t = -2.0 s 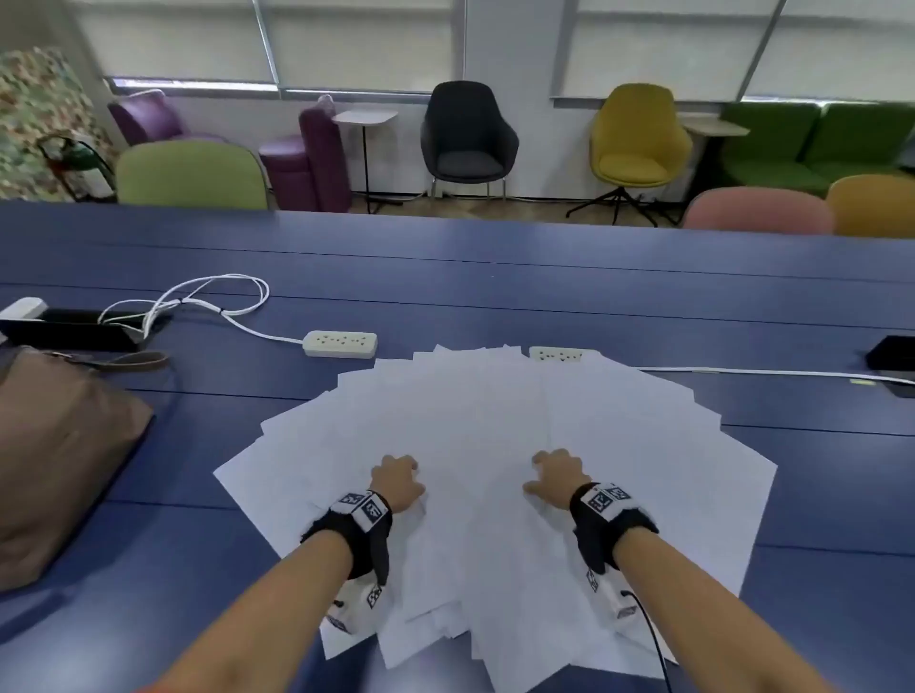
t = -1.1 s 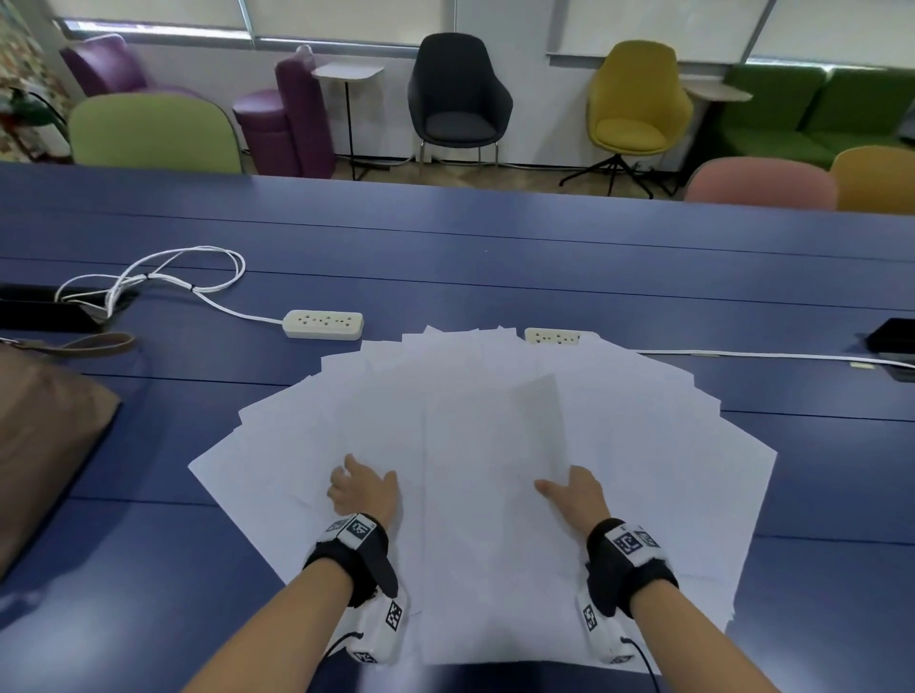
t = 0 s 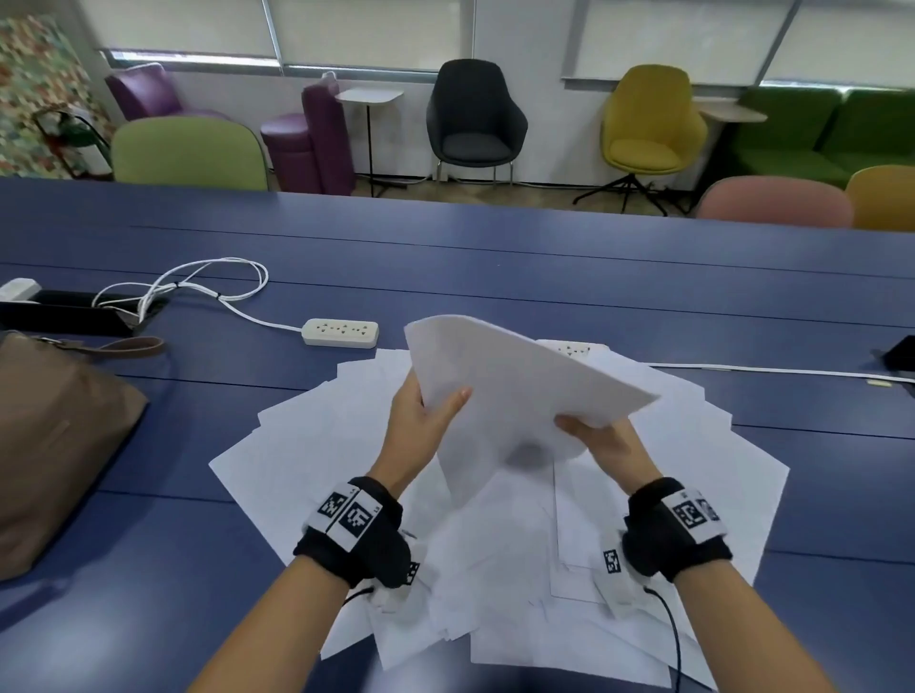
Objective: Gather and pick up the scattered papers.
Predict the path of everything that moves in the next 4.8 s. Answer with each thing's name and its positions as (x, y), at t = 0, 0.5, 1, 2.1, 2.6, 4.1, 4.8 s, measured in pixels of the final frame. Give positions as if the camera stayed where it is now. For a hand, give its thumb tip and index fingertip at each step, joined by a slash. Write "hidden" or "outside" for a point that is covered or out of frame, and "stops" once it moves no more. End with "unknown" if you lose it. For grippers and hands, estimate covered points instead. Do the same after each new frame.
stack of white paper sheets: (512, 400) (583, 465) (562, 480) (541, 398) (542, 415) (489, 376) (461, 481)
left hand: (467, 385)/(455, 359) (444, 450)/(436, 449) (520, 450)/(519, 438) (498, 379)/(490, 345) (434, 456)/(427, 443) (426, 354)/(425, 336) (364, 494)/(323, 505)
right hand: (558, 416)/(558, 401) (626, 441)/(637, 439) (606, 437)/(632, 432) (588, 385)/(595, 367) (583, 414)/(584, 414) (537, 366)/(539, 343) (492, 429)/(496, 425)

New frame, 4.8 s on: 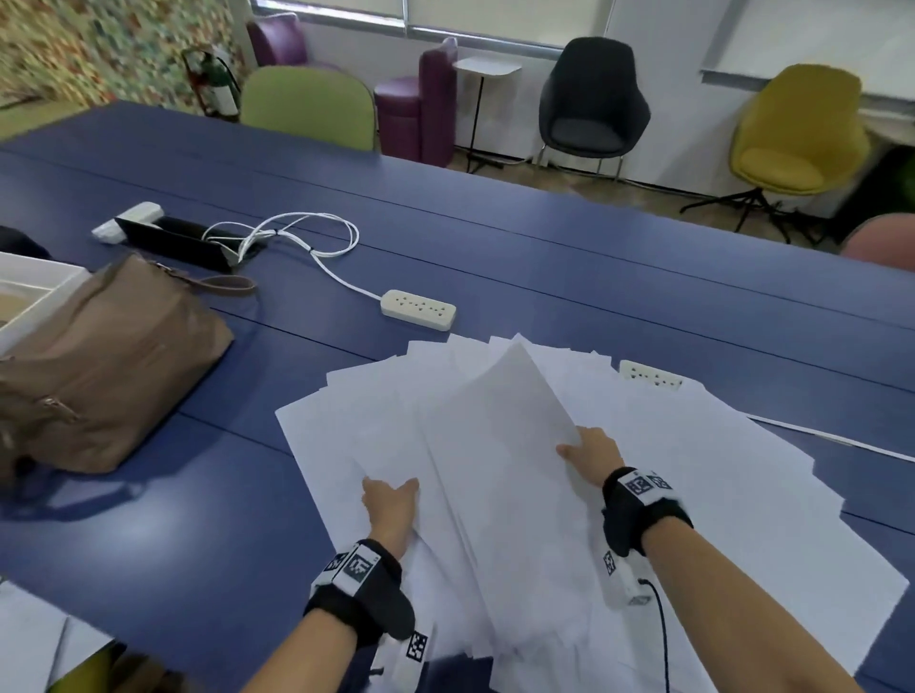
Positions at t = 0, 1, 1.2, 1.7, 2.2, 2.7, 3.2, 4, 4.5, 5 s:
stack of white paper sheets: (512, 493) (562, 331) (537, 392) (539, 419) (522, 449) (673, 515) (666, 532) (762, 425) (740, 499) (711, 584)
left hand: (413, 480)/(371, 480) (448, 347)/(452, 347) (470, 388)/(461, 380) (485, 402)/(472, 350) (469, 382)/(465, 368) (625, 476)/(622, 470) (629, 503)/(612, 475) (661, 431)/(676, 416) (649, 471)/(655, 455) (669, 513)/(636, 485)
right hand: (556, 448)/(560, 443) (641, 386)/(653, 335) (611, 434)/(609, 387) (620, 408)/(647, 340) (578, 430)/(581, 407) (743, 506)/(740, 510) (718, 544)/(763, 528) (815, 482)/(835, 467) (811, 525)/(806, 515) (772, 622)/(793, 604)

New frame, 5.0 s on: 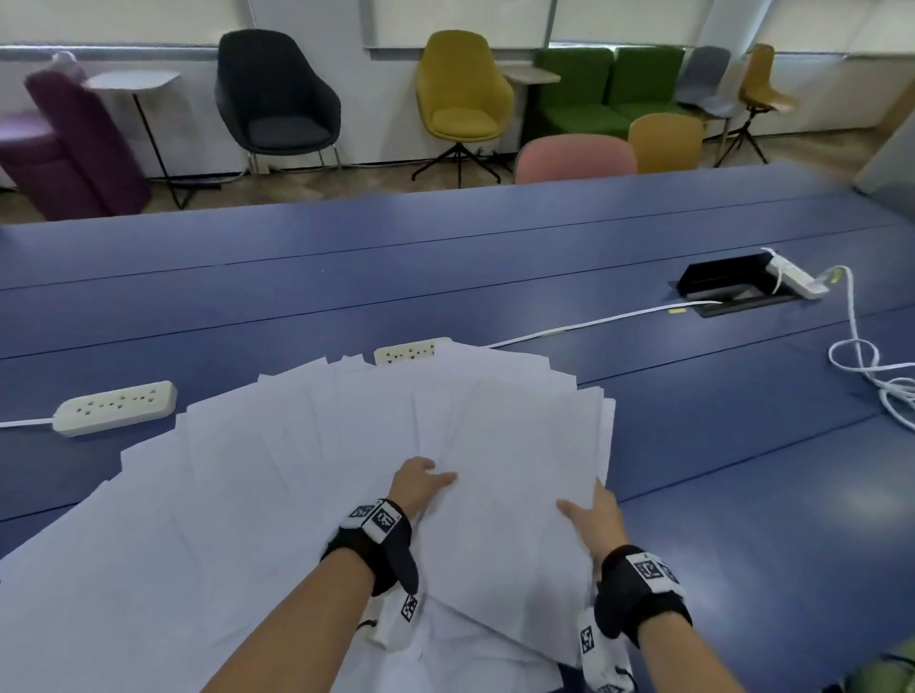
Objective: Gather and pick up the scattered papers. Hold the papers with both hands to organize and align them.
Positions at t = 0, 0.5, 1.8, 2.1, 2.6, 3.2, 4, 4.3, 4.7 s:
stack of white paper sheets: (512, 507) (514, 497) (471, 505) (467, 436) (419, 497) (420, 443) (347, 540) (341, 529) (297, 455)
left hand: (457, 472)/(429, 460) (470, 491)/(453, 446) (406, 506)/(398, 443) (361, 426)/(340, 412) (356, 441)/(299, 398) (340, 512)/(334, 496) (293, 540)/(275, 525) (284, 534)/(278, 513) (158, 520)/(166, 468)
right hand: (560, 507)/(568, 481) (559, 496)/(567, 464) (529, 506)/(530, 461) (536, 441)/(531, 420) (482, 448)/(497, 414) (464, 470)/(469, 461) (390, 506)/(405, 470) (376, 481)/(414, 447) (418, 383)/(418, 362)

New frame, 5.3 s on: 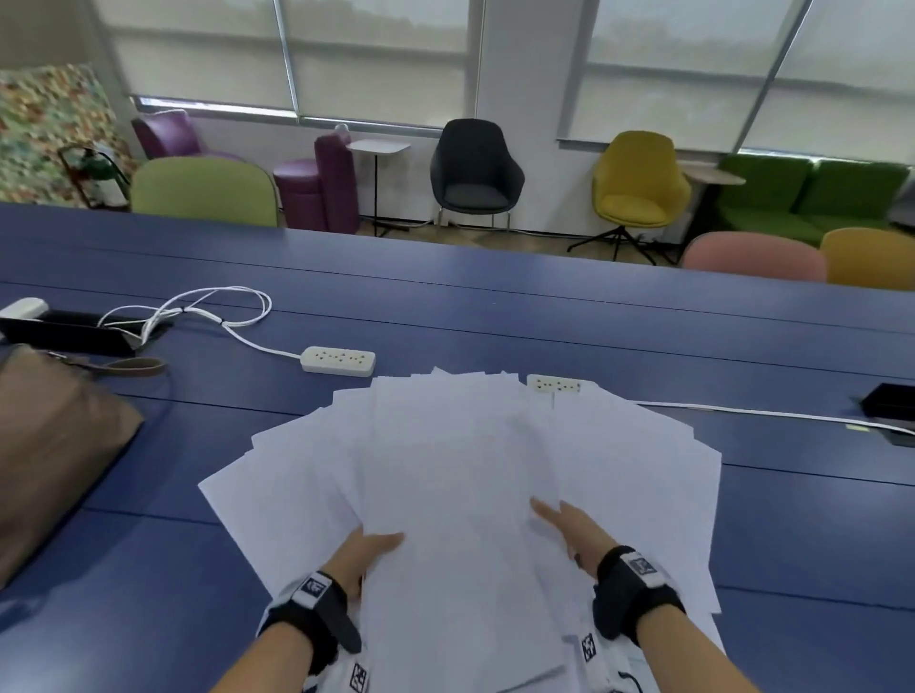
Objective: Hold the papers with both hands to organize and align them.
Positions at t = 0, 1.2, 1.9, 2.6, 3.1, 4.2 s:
stack of white paper sheets: (460, 543) (487, 445) (483, 434) (499, 388) (503, 416) (461, 490)
left hand: (405, 544)/(408, 533) (434, 433)/(421, 402) (439, 404)/(431, 385) (436, 363)/(430, 342) (453, 379)/(451, 373) (390, 493)/(390, 487)
right hand: (522, 487)/(523, 504) (541, 447)/(551, 425) (539, 424)/(550, 410) (559, 376)/(563, 361) (550, 402)/(555, 389) (505, 510)/(533, 481)

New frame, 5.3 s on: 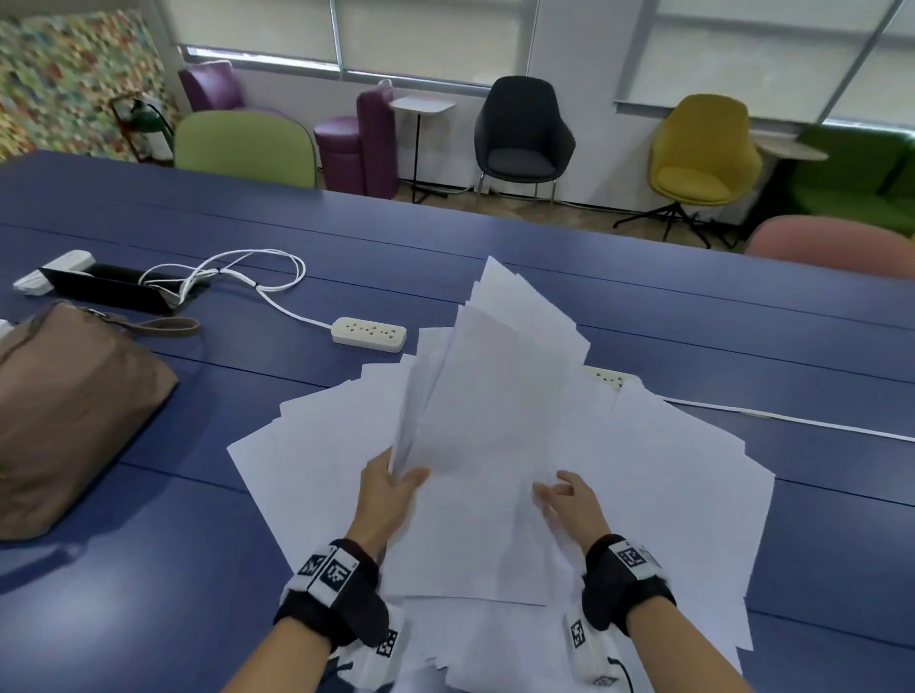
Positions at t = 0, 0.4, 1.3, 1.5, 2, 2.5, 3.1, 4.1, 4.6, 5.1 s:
stack of white paper sheets: (483, 457) (473, 453) (450, 479) (461, 435) (467, 410) (433, 455) (453, 456) (476, 360) (485, 444) (497, 354)
left hand: (423, 470)/(424, 457) (416, 459)/(409, 439) (389, 479)/(390, 461) (388, 423)/(403, 409) (386, 370)/(416, 340) (363, 477)/(366, 464) (381, 455)/(394, 457) (379, 406)/(380, 405) (422, 420)/(412, 389) (422, 324)/(403, 303)
right hand: (524, 482)/(552, 476) (531, 493)/(556, 476) (498, 508)/(500, 491) (507, 479)/(515, 466) (527, 445)/(546, 430) (525, 478)/(516, 476) (510, 526)/(531, 500) (537, 428)/(549, 412) (549, 429)/(563, 404) (569, 344)/(586, 322)

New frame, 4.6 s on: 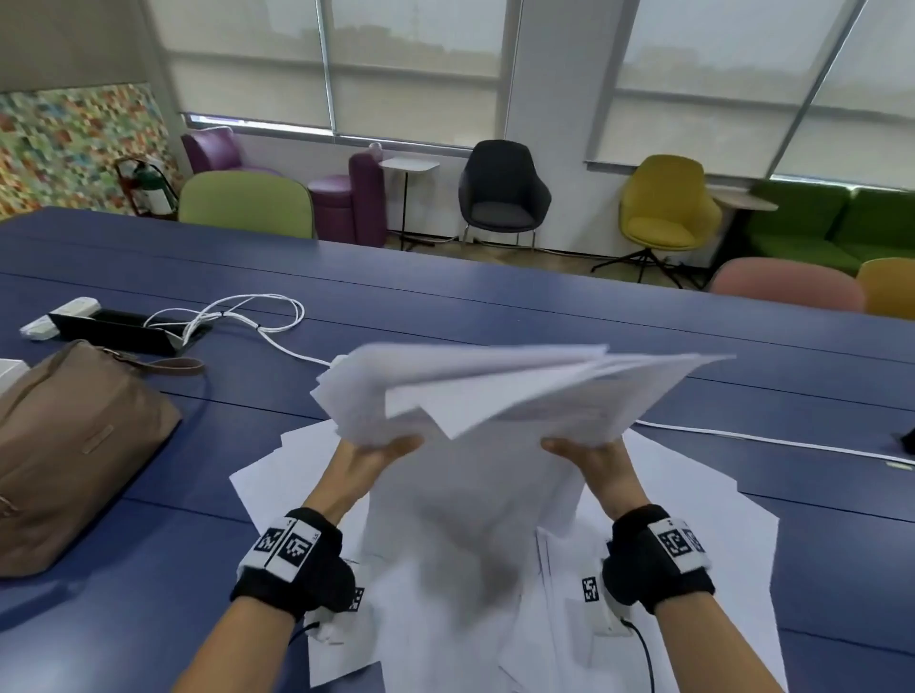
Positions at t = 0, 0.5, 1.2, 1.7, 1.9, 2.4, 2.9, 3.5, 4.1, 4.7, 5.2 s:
stack of white paper sheets: (483, 457) (493, 371) (488, 446) (480, 440) (476, 430) (484, 444) (493, 426) (502, 446) (491, 451) (492, 452) (523, 418)
left hand: (427, 435)/(416, 409) (429, 346)/(412, 329) (416, 396)/(410, 369) (431, 409)/(427, 385) (434, 396)/(424, 384) (447, 411)/(431, 387) (419, 372)/(415, 361) (425, 324)/(427, 331) (391, 362)/(397, 359) (430, 381)/(424, 368) (389, 449)/(384, 438)
right hand: (540, 443)/(551, 419) (553, 361)/(566, 343) (576, 412)/(564, 390) (523, 426)/(530, 393) (531, 407)/(539, 398) (528, 427)/(535, 406) (550, 395)/(560, 368) (590, 352)/(612, 405) (554, 392)/(557, 394) (539, 411)/(543, 352) (602, 366)/(621, 388)

